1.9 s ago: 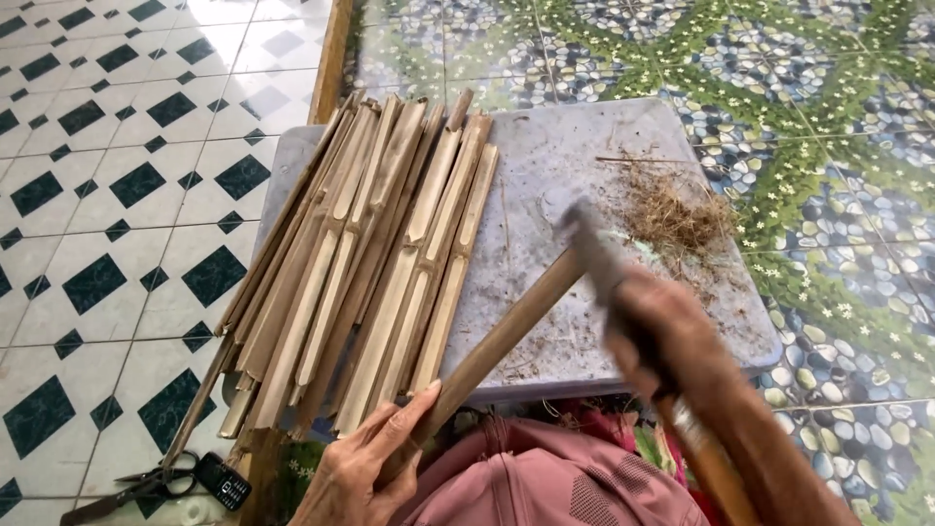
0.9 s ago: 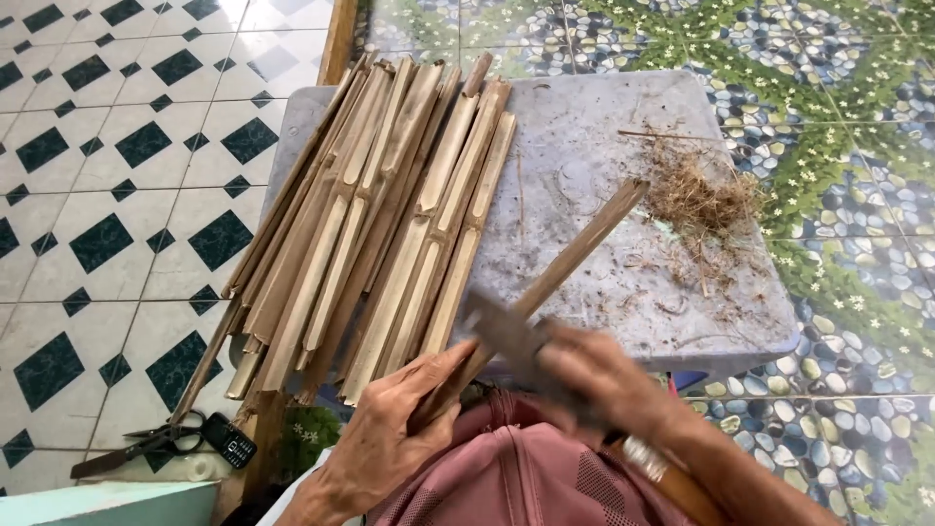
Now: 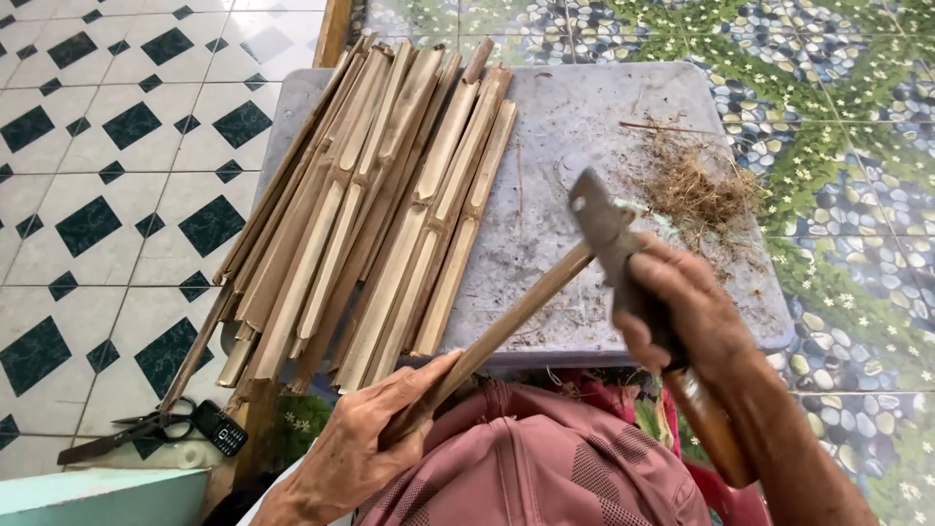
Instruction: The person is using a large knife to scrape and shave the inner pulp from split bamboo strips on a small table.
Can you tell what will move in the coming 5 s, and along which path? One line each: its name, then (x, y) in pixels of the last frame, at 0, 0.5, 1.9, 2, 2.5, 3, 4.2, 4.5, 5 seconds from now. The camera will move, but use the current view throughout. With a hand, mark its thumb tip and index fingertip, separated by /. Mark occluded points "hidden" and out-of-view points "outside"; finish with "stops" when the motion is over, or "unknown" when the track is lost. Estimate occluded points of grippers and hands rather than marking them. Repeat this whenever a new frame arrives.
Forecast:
large knife with wooden handle: (653, 321) (675, 299) (608, 370) (576, 391) (604, 376) (622, 368) (648, 360) (737, 322) (604, 393)
wide split bamboo strip: (438, 394) (406, 313) (436, 295) (448, 292) (432, 300) (429, 315) (409, 318) (381, 318) (415, 319)
left hand: (430, 416)/(456, 350) (395, 367)/(410, 311) (444, 292)/(435, 303) (446, 295)/(436, 300) (433, 295)/(424, 310) (440, 303)/(435, 306) (429, 334)/(438, 261) (409, 339)/(409, 260) (442, 327)/(446, 259)
right hand: (625, 267)/(605, 284) (669, 232)/(645, 242) (574, 329)/(555, 275) (555, 345)/(531, 286) (583, 329)/(565, 271) (600, 316)/(585, 254) (632, 305)/(611, 245) (741, 254)/(744, 191) (583, 334)/(560, 277)

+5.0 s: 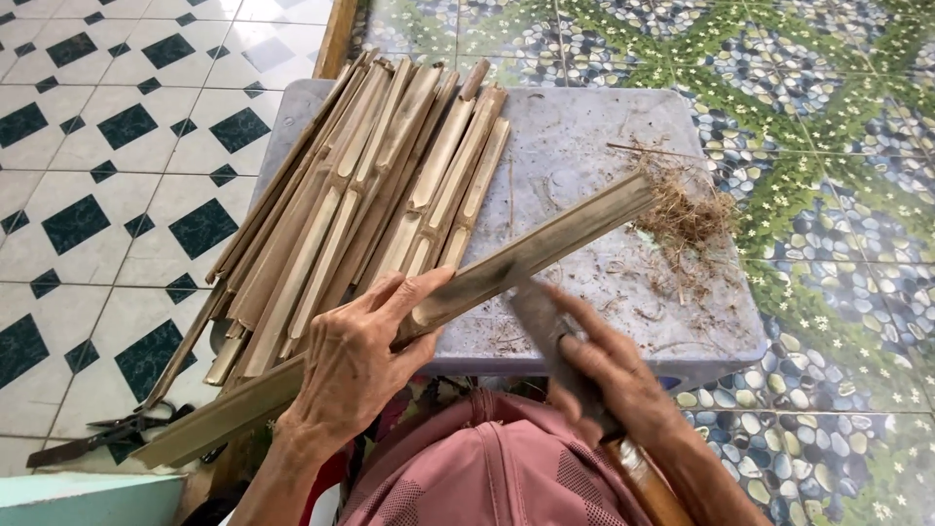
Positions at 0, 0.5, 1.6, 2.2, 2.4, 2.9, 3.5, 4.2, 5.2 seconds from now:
large knife with wooden handle: (587, 397) (647, 349) (578, 387) (718, 322) (710, 312) (664, 317) (665, 323) (701, 291) (543, 376)
wide split bamboo strip: (409, 321) (405, 322) (416, 316) (408, 286) (379, 269) (347, 271) (355, 272) (376, 287) (409, 303)
left hand: (435, 331)/(441, 265) (434, 335)/(441, 267) (438, 330)/(452, 265) (414, 312)/(424, 238) (397, 297)/(405, 214) (379, 293)/(387, 212) (385, 299)/(392, 217) (396, 309)/(404, 221) (439, 310)/(441, 242)
right hand: (569, 340)/(548, 287) (632, 307)/(623, 247) (571, 330)/(556, 270) (720, 270)/(717, 177) (703, 251)/(716, 146) (659, 248)/(686, 146) (664, 251)/(709, 145) (703, 229)/(729, 137) (531, 333)/(508, 271)

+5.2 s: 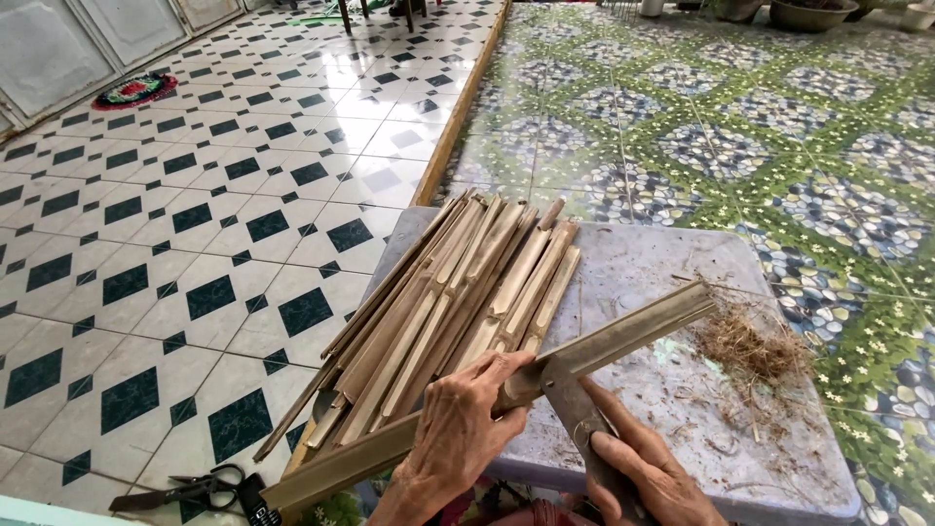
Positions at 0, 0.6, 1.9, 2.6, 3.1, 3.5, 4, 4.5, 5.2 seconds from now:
large knife with wooden handle: (614, 482) (714, 436) (679, 447) (693, 446) (756, 458) (693, 491) (635, 506) (615, 505) (670, 485)
wide split bamboo strip: (500, 394) (472, 393) (556, 377) (539, 410) (481, 452) (502, 415) (527, 414) (555, 416) (543, 429)
left hand: (523, 405)/(531, 347) (511, 404)/(521, 352) (518, 422)/(518, 389) (495, 460)/(483, 413) (449, 496)/(443, 448) (475, 449)/(466, 410) (491, 423)/(490, 415) (470, 459)/(523, 409) (471, 462)/(516, 417)
right hand: (603, 437)/(583, 379) (705, 389)/(691, 332) (662, 401)/(663, 342) (676, 410)/(657, 378) (739, 389)/(734, 355) (673, 436)/(642, 403) (602, 450)/(571, 426) (588, 456)/(563, 436) (644, 442)/(628, 431)

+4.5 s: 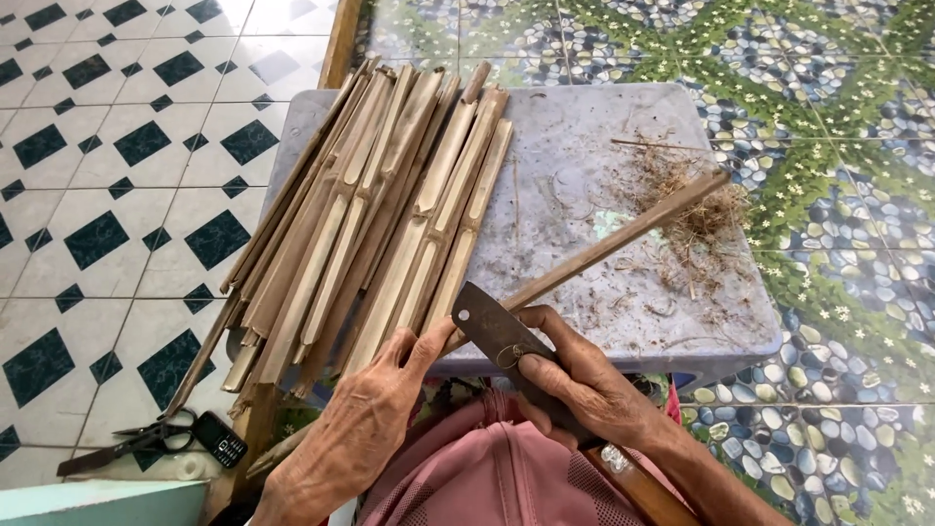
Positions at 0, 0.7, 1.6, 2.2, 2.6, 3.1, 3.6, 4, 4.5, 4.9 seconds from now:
large knife with wooden handle: (555, 403) (613, 372) (703, 319) (652, 337) (600, 374) (672, 340) (688, 339) (673, 344) (678, 338) (680, 339)
wide split bamboo strip: (489, 316) (475, 334) (420, 350) (484, 302) (481, 311) (471, 320) (462, 327) (451, 328) stops
left hand: (399, 377)/(452, 314) (398, 382)/(440, 327) (378, 380)/(401, 331) (466, 348)/(451, 293) (454, 352)/(449, 297) (449, 363)/(445, 302) (439, 365)/(437, 303) (429, 367)/(429, 305) stops
right hand: (522, 359)/(496, 338) (584, 332)/(566, 321) (689, 254)/(662, 240) (634, 284)/(631, 231) (577, 323)/(556, 290) (640, 289)/(627, 247) (668, 282)/(653, 242) (648, 288)/(631, 259) (662, 281)/(650, 258) (663, 286)/(649, 256)

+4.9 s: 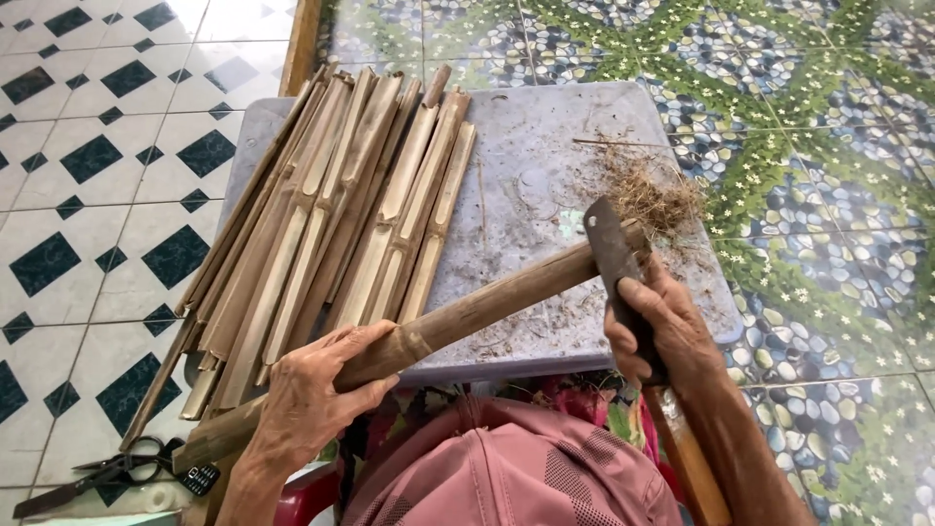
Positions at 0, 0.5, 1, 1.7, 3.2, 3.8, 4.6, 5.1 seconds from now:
large knife with wooden handle: (641, 336) (657, 327) (626, 360) (524, 412) (664, 317) (564, 383) (620, 358) (720, 307)
wide split bamboo strip: (412, 342) (423, 340) (418, 339) (435, 336) (348, 220) (295, 263) (382, 294) (578, 313)
left hand: (392, 387)/(390, 321) (409, 384)/(402, 318) (399, 391)/(393, 324) (431, 367)/(417, 333) (362, 292)/(331, 259) (377, 274)/(378, 232) (430, 312)/(458, 254) (522, 401)/(558, 347)
right hand: (622, 285)/(608, 255) (640, 268)/(637, 251) (604, 299)/(589, 261) (496, 365)/(482, 363) (658, 260)/(639, 269) (535, 335)/(492, 311) (612, 302)/(601, 266) (722, 253)/(720, 198)

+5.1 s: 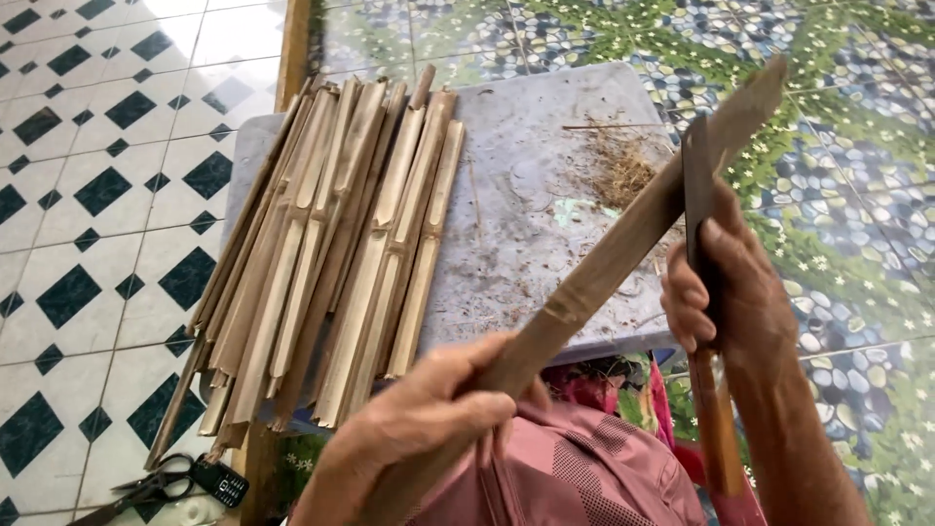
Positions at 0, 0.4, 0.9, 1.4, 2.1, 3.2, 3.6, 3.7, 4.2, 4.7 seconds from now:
large knife with wooden handle: (704, 292) (697, 280) (594, 353) (569, 364) (676, 300) (647, 318) (572, 372) (588, 367) (679, 307) (615, 343)
wide split bamboo strip: (562, 310) (558, 250) (543, 251) (541, 255) (522, 262) (504, 263) (485, 278) (490, 281) (465, 294) (471, 298)
left hand: (510, 402)/(546, 345) (480, 348)/(453, 308) (461, 327)/(438, 322) (454, 330)/(433, 311) (441, 328)/(424, 316) (452, 355)/(429, 282) (444, 329)/(437, 277) (446, 333)/(439, 279) (425, 352)/(419, 283) (435, 356)/(430, 288)
right hand: (701, 237)/(696, 182) (696, 206)/(678, 198) (561, 304)/(546, 306) (548, 302)/(534, 301) (645, 243)/(621, 252) (633, 268)/(621, 203) (544, 326)/(528, 267) (550, 323)/(532, 278) (661, 249)/(643, 203) (591, 297)/(570, 263)

